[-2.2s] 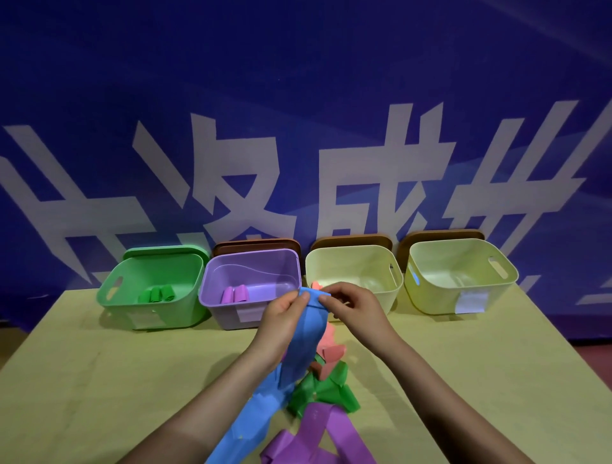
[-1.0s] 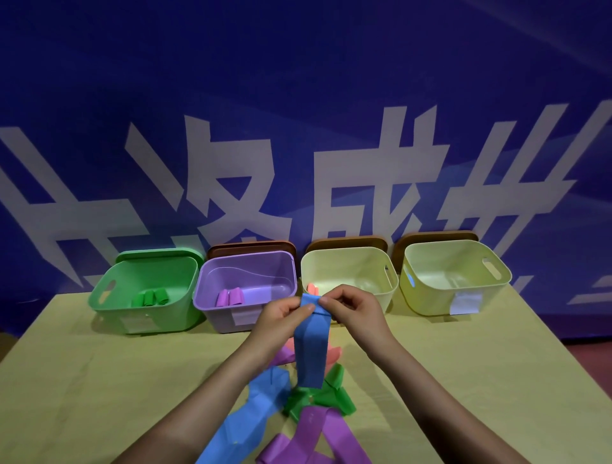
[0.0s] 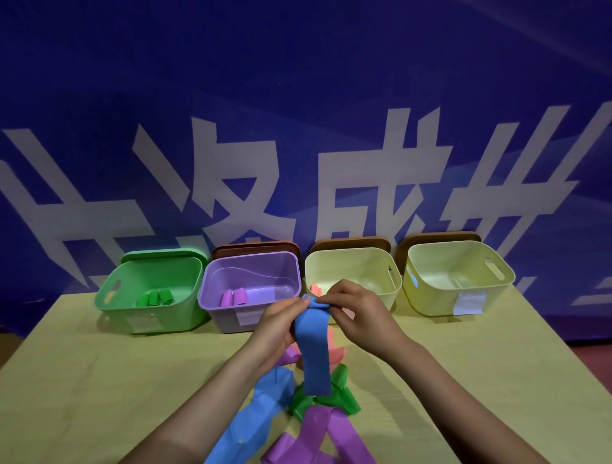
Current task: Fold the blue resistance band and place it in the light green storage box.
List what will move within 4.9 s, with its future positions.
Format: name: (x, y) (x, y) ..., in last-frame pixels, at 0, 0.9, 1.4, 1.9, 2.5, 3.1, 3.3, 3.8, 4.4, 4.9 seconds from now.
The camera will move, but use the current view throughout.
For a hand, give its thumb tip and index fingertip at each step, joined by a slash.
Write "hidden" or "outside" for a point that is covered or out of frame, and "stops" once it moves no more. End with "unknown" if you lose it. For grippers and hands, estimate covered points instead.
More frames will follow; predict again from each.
blue resistance band: (314, 340) (313, 335) (312, 325) (311, 325) (320, 320) (317, 322) (312, 313) (306, 342) (316, 328) (313, 329)
left hand: (308, 299)/(317, 299) (309, 294)/(309, 302) (312, 285)/(319, 292) (301, 292)/(312, 291) (302, 280)/(304, 293) (312, 277)/(309, 294) (311, 274)/(319, 280) (312, 276)/(322, 286) (315, 286)/(327, 290) (317, 281)/(327, 290)
right hand: (328, 306)/(315, 298) (320, 299)/(321, 307) (321, 292)/(318, 293) (336, 294)/(311, 285) (322, 279)/(308, 271) (321, 286)/(320, 292) (323, 279)/(318, 279) (326, 286)/(319, 276) (323, 289)/(319, 298) (324, 289)/(317, 290)

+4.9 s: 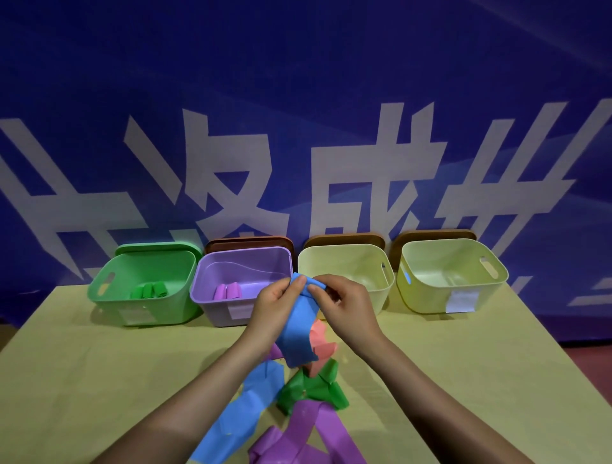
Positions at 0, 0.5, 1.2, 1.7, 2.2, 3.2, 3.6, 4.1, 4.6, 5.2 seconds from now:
blue resistance band: (298, 322) (306, 330) (302, 318) (297, 311) (296, 317) (307, 311) (312, 310) (314, 313) (322, 299) (321, 308)
left hand: (304, 275)/(314, 284) (307, 279)/(316, 288) (300, 270)/(313, 282) (297, 273)/(308, 279) (301, 275)/(313, 290) (304, 273)/(315, 280) (310, 272)/(319, 282) (311, 283)/(319, 295) (314, 296)/(308, 318) (315, 294)/(323, 293)
right hand: (310, 283)/(304, 285) (315, 287)/(310, 282) (311, 278)/(303, 268) (313, 279)/(305, 269) (311, 291)/(304, 280) (316, 283)/(309, 281) (319, 281)/(314, 282) (323, 278)/(316, 277) (342, 267)/(335, 268) (340, 286)/(333, 277)

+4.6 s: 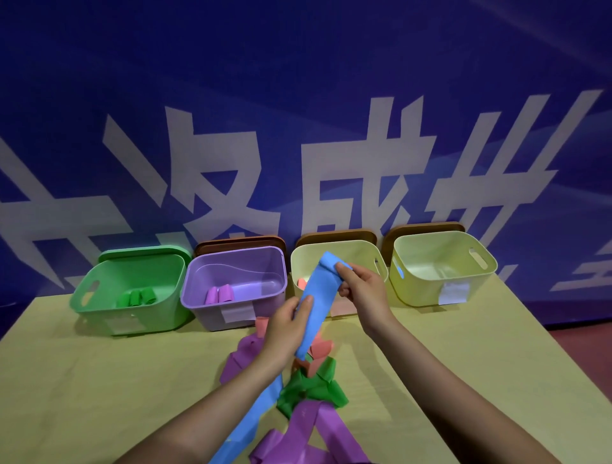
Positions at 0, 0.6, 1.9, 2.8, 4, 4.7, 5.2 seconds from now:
blue resistance band: (318, 298) (318, 308) (322, 301) (343, 302) (332, 312) (328, 300) (335, 309)
left hand: (310, 296)/(305, 319) (312, 294)/(320, 292) (316, 287)/(325, 286) (340, 279)/(343, 292) (326, 299)/(328, 314) (319, 278)/(331, 294) (328, 293)/(340, 304)
right hand: (338, 265)/(331, 266) (336, 285)/(329, 276) (335, 284)/(326, 285) (357, 287)/(345, 277) (342, 297)/(336, 304) (340, 283)/(327, 294) (342, 292)/(341, 313)

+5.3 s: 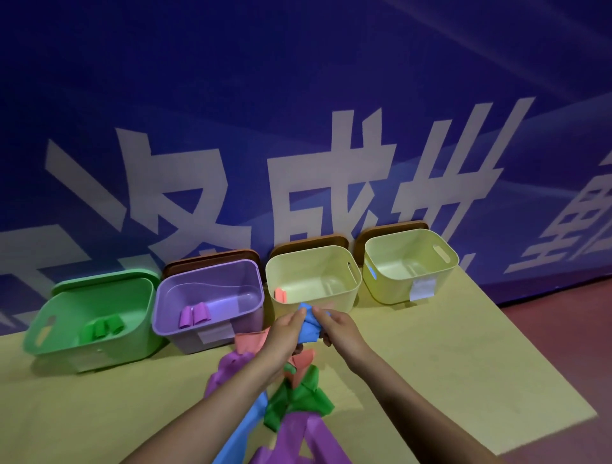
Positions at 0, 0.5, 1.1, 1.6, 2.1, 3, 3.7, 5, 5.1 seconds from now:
blue resistance band: (308, 323) (285, 327) (283, 349) (280, 357) (275, 371) (249, 364) (323, 327) (395, 246) (393, 248)
left hand: (302, 307)/(313, 320) (273, 322)/(287, 330) (270, 337)/(288, 348) (266, 361)/(281, 360) (266, 377)/(279, 373) (241, 370)/(252, 359) (319, 333)/(327, 324) (392, 246)/(395, 246) (388, 247)/(390, 248)
right hand: (314, 308)/(317, 328) (285, 325)/(277, 316) (282, 352)/(279, 324) (285, 354)/(292, 327) (277, 366)/(275, 348) (258, 358)/(260, 352) (324, 319)/(324, 308) (395, 242)/(402, 248) (394, 246)/(403, 249)

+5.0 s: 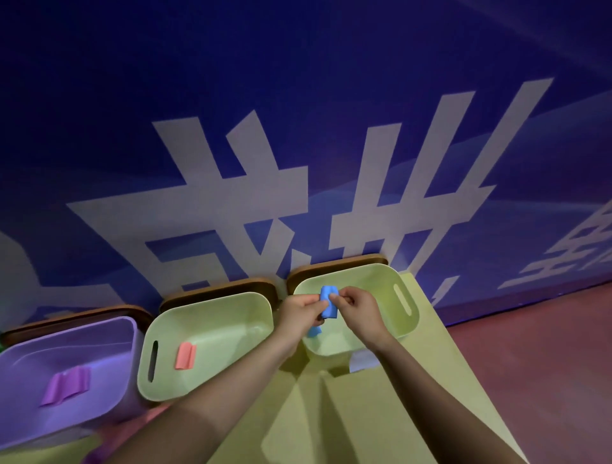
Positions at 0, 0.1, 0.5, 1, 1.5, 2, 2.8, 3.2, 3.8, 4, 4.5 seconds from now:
blue resistance band: (329, 301) (329, 301) (329, 315) (321, 318) (320, 318) (320, 318) hidden hidden hidden hidden hidden
blue resistance band: outside outside outside outside outside outside outside outside (167, 429) (172, 426) (212, 433)
left hand: (325, 302)/(329, 302) (323, 299)/(326, 300) (298, 296)/(295, 286) (299, 296)/(294, 285) (284, 299)/(286, 289) (168, 442)/(178, 434) outside outside outside outside outside
right hand: (332, 295)/(338, 307) (332, 296)/(342, 305) (327, 310)/(333, 316) (319, 310)/(328, 314) (330, 300)/(337, 310) (235, 433)/(233, 441) outside outside outside outside outside

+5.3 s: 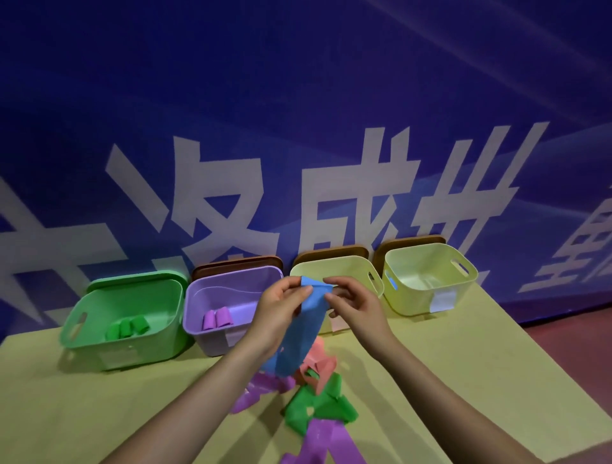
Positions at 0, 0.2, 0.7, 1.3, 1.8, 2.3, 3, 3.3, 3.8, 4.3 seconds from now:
blue resistance band: (302, 325) (312, 312) (300, 308) (303, 336) (269, 308) (245, 300) (240, 298) (251, 324) (268, 329) (281, 343)
left hand: (308, 287)/(310, 281) (301, 274)/(303, 274) (292, 274)/(290, 267) (299, 282)/(315, 286) (241, 247)/(259, 246) (190, 245)/(207, 239) (232, 259)/(252, 263) (259, 272)/(280, 278) (276, 287)/(287, 291) (286, 290)/(290, 300)
right hand: (327, 295)/(324, 284) (315, 280)/(312, 278) (309, 274)/(307, 277) (303, 289)/(297, 303) (274, 326)/(280, 335) (297, 349)/(302, 358) (307, 347)/(304, 339) (297, 292)/(288, 288) (288, 300)/(286, 305) (299, 292)/(296, 299)

